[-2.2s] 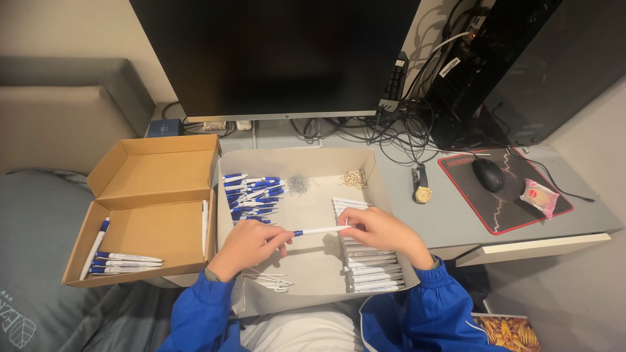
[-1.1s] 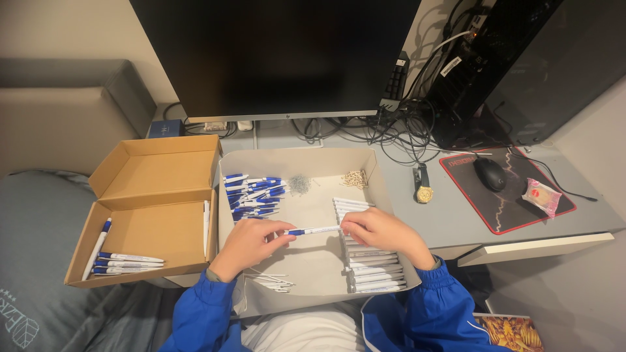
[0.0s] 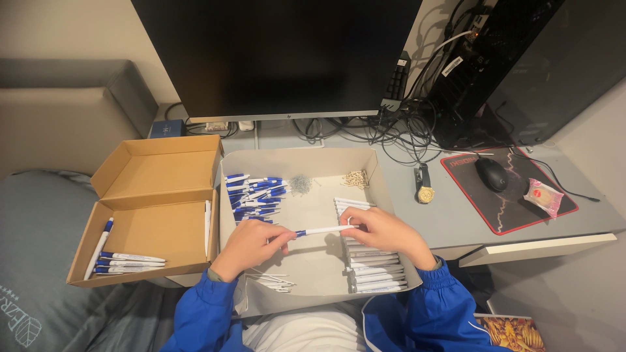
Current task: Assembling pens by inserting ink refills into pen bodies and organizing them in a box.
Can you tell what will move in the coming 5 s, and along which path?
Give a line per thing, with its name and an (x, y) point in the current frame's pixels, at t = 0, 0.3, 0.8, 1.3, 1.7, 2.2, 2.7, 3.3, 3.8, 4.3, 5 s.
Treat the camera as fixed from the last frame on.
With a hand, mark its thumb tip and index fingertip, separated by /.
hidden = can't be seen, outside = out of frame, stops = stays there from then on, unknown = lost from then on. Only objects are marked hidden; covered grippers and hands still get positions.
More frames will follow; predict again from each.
white pen barrel: (330, 229) (330, 228) (330, 221) (337, 206) (336, 209) (332, 210) (330, 215) (332, 215) (329, 221) stops
blue and white pen top: (297, 234) (296, 232) (286, 215) (272, 174) (299, 150) (345, 158) (323, 160) (298, 163) hidden hidden hidden
left hand: (292, 232)/(294, 242) (290, 230)/(290, 243) (280, 220)/(281, 216) (266, 182)/(273, 173) (292, 152)/(294, 150) (334, 155)/(336, 155) (347, 156)/(352, 157) (280, 159)/(283, 163) (237, 175)/(237, 180) (238, 182)/(237, 182) (283, 215)/(290, 211)
right hand: (345, 231)/(348, 229) (346, 230)/(347, 228) (347, 225)/(347, 225) (350, 216)/(346, 221) (350, 217)/(345, 223) (349, 220)/(345, 226) (348, 221)/(343, 227) (348, 221)/(344, 228) stops

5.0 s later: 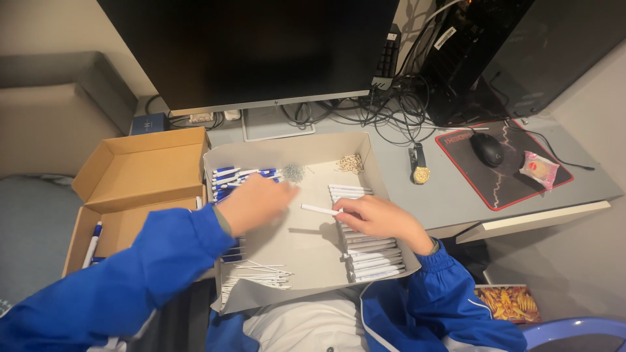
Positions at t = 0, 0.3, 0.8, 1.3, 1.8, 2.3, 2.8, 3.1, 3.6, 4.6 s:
white pen barrel: (323, 210) (329, 212) (346, 221) (350, 217) (349, 217) (349, 218) (348, 217) (348, 216) (348, 216) (343, 217)
thin white ink refill: hidden hidden hidden hidden (323, 219) (303, 226) hidden hidden hidden hidden
left hand: (276, 206)/(283, 201) (289, 213)/(300, 213) (310, 230)/(324, 229) (311, 224)/(331, 213) (292, 228)/(304, 217) (269, 230)/(276, 221) (234, 254)/(237, 256) (225, 268)/(231, 267) (224, 274)/(232, 263) (289, 224)/(291, 214)
right hand: (342, 213)/(335, 217) (343, 214)/(337, 216) (336, 231)/(337, 219) (337, 224)/(339, 219) (337, 217)/(329, 219) (337, 221)/(329, 224) stops

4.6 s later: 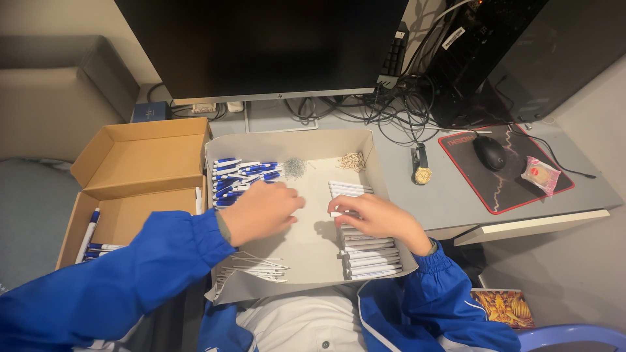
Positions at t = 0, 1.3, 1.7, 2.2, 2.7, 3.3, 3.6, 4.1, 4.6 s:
left hand: (290, 218)/(293, 209) (322, 226)/(326, 221) (317, 231)/(322, 225) (319, 235)/(325, 228) (319, 234)/(324, 231) (314, 230)/(317, 227) (304, 202)/(305, 205) (288, 163)/(287, 168) (285, 162)/(287, 166)
right hand: (337, 219)/(330, 214) (340, 225)/(334, 219) (338, 224)/(326, 223) (336, 226)/(328, 226) (336, 227)/(330, 223) stops

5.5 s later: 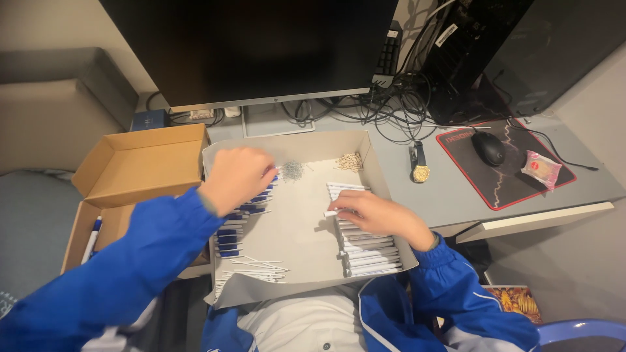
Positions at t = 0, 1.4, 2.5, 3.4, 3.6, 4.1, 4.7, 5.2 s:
white pen with blue top: (194, 201) (194, 201) (194, 201) (194, 201) (194, 201) (198, 222) (198, 221) (189, 214)
left hand: (270, 170)/(266, 173) (193, 238)/(187, 228) (202, 235)/(196, 233) (200, 238)/(195, 234) (199, 240)/(195, 235) (195, 241)/(192, 235) (199, 238)/(190, 234) (193, 234)/(184, 231)
right hand: (339, 214)/(332, 214) (353, 228)/(351, 225) (348, 234)/(345, 235) (350, 230)/(347, 227) (351, 227)/(349, 223) (394, 332)/(371, 329) (430, 333)/(392, 328) outside

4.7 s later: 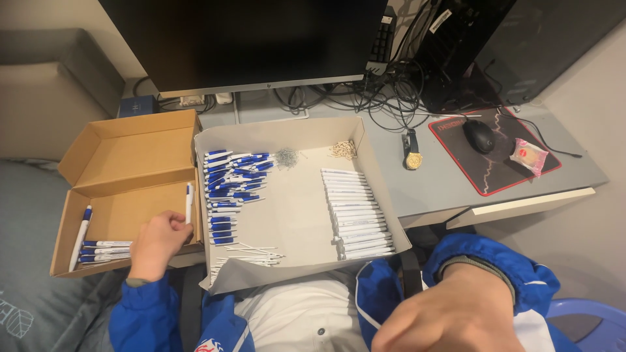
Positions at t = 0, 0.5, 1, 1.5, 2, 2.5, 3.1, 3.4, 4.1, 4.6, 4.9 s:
white pen with blue top: (189, 207) (180, 200) (186, 173) (299, 212) (313, 208) (307, 220) (306, 225) (302, 227) (306, 223) stops
left hand: (190, 227)/(181, 223) (184, 223)/(175, 220) (182, 207)/(181, 192) (276, 225)/(282, 218) (282, 230)/(289, 216) (277, 233)/(290, 216) (264, 236)/(276, 228) (267, 239)/(277, 228) (273, 235)/(277, 219) (273, 232)/(280, 222) (271, 230)/(280, 223)
right hand: (425, 309)/(388, 306) (487, 344)/(423, 340) (392, 298)/(359, 310) (300, 227)/(301, 223) (310, 214)/(300, 218) (318, 220)/(318, 225) (331, 225)/(322, 227) (334, 224)/(328, 229) (336, 218)/(339, 231) (335, 214)/(350, 227) (335, 214)/(353, 226)

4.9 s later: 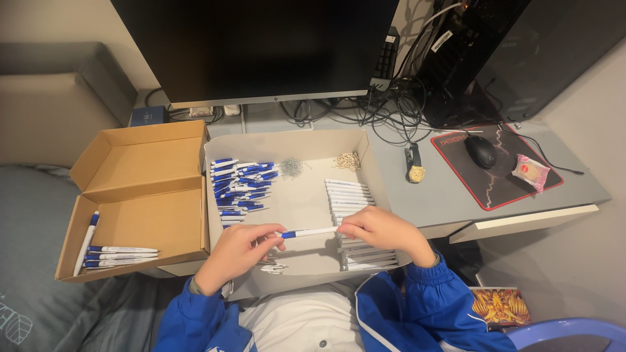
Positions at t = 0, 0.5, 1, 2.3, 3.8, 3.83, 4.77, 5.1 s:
left hand: (277, 240)/(286, 234) (276, 239)/(287, 232) (275, 237)/(287, 236) (276, 235)/(284, 247) (282, 242)/(285, 236) stops
right hand: (340, 226)/(358, 238) (339, 226)/(359, 237) (339, 226)/(349, 238) (339, 230)/(337, 229) (338, 223)/(341, 227) (338, 223)/(341, 227) (340, 221)/(346, 236) (340, 224)/(339, 231)

